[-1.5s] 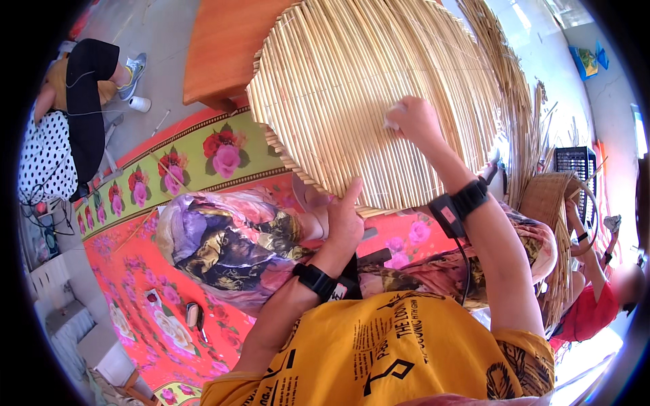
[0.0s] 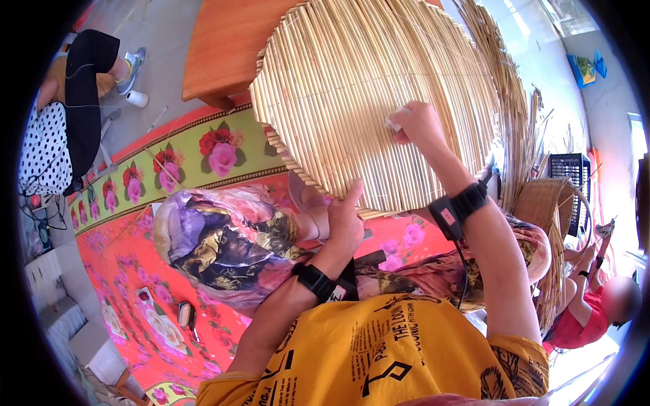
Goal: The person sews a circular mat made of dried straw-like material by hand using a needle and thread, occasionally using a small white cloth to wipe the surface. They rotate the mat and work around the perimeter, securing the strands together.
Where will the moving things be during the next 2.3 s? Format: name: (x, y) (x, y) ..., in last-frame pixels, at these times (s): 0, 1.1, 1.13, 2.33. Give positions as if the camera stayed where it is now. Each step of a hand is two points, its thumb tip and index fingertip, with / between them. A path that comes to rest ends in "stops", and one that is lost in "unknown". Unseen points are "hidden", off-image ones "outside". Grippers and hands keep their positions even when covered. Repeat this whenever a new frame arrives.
round straw mat: (374, 101) (374, 98) (373, 99) (393, 71)
small white cloth: (394, 122) (395, 120) (395, 118) (441, 272)
left hand: (356, 181)/(357, 177) (357, 182)/(356, 177) (357, 182)/(357, 177) (301, 104)/(297, 107)
right hand: (395, 115)/(398, 119) (401, 111)/(401, 116) (400, 108)/(400, 113) (442, 268)/(452, 253)

